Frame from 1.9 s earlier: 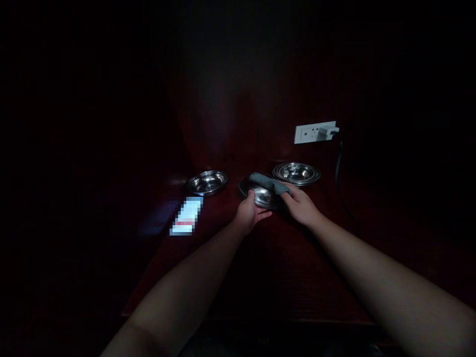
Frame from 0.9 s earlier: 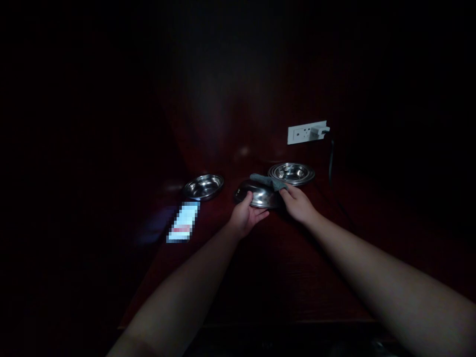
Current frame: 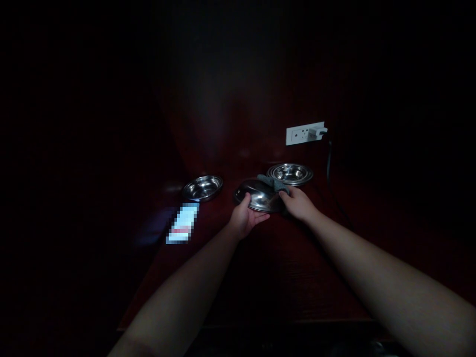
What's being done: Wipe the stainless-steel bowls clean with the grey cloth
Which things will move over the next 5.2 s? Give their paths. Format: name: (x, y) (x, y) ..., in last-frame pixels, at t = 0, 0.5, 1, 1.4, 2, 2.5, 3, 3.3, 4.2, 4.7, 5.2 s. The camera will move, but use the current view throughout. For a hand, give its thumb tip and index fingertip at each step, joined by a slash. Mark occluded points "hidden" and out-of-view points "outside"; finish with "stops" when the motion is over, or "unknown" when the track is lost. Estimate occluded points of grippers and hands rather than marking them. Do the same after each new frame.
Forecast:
grey cloth: (273, 182) (275, 189) (269, 196) (268, 191) (260, 190) stops
right hand: (280, 192)/(276, 193) (277, 195)/(274, 195) (269, 202)/(270, 205) (270, 200)/(270, 201) (272, 203)/(270, 200) (271, 200)/(268, 185) (270, 197)/(261, 189) stops

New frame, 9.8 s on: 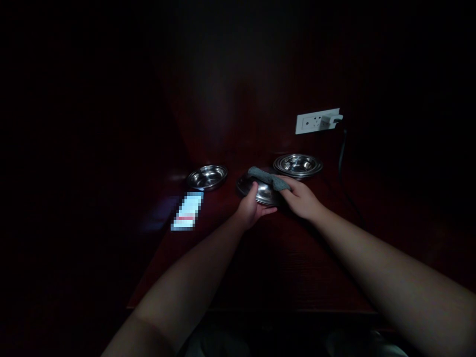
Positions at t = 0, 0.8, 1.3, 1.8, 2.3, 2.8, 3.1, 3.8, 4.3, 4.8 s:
left hand: (256, 182)/(271, 185) (283, 208)/(279, 193) stops

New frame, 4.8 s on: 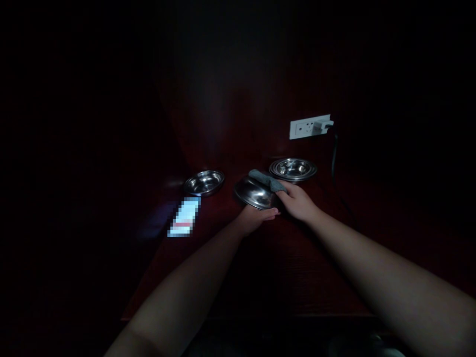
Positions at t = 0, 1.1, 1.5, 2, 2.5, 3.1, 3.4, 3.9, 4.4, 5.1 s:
grey cloth: (267, 180) (265, 182) (267, 180) (268, 179) (269, 178) (272, 178) (265, 181) (256, 187) (256, 185) (262, 182)
right hand: (275, 189)/(267, 182) (274, 190)/(268, 193) (275, 188)/(267, 185) (276, 188)/(267, 184) (277, 187)/(269, 186) (280, 187)/(272, 188) (276, 189)/(266, 186) (271, 199)/(259, 190) (270, 196)/(259, 187) (272, 192)/(263, 182)

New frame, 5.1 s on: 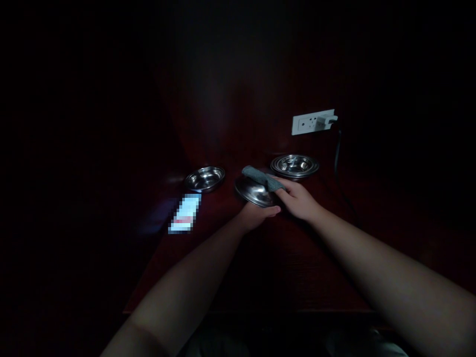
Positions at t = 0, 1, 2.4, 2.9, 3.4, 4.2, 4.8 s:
grey cloth: (263, 178) (260, 179) (265, 178) (272, 175) (267, 176) stops
left hand: (283, 211)/(280, 197) (282, 212)/(280, 196) (280, 212)/(278, 196) (261, 191)/(251, 185) (258, 189)/(244, 179) (250, 187)/(243, 179) (240, 186)/(243, 180)
right hand: (273, 188)/(264, 179) (274, 190)/(262, 182) (277, 186)/(267, 179) (281, 183)/(274, 176) (278, 186)/(269, 179) stops

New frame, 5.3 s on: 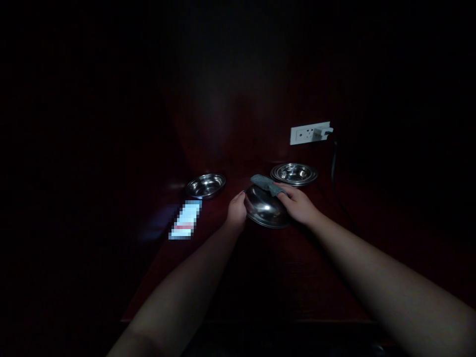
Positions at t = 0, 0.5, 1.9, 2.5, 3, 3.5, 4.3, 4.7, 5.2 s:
stainless-steel bowl: (267, 205) (267, 205) (263, 204) (262, 202) (263, 201) (262, 201) (264, 202) (261, 197) (259, 198)
grey cloth: (267, 184) (269, 184) (260, 197) (262, 196) stops
left hand: (246, 192)/(249, 190) (248, 194)/(251, 195) (250, 191)/(253, 192) (240, 188)/(259, 187) (258, 194)/(258, 190) unknown
right hand: (276, 192)/(268, 187) (277, 191)/(270, 187) (272, 196)/(263, 195) (267, 205)/(266, 187) (265, 211)/(266, 186) stops

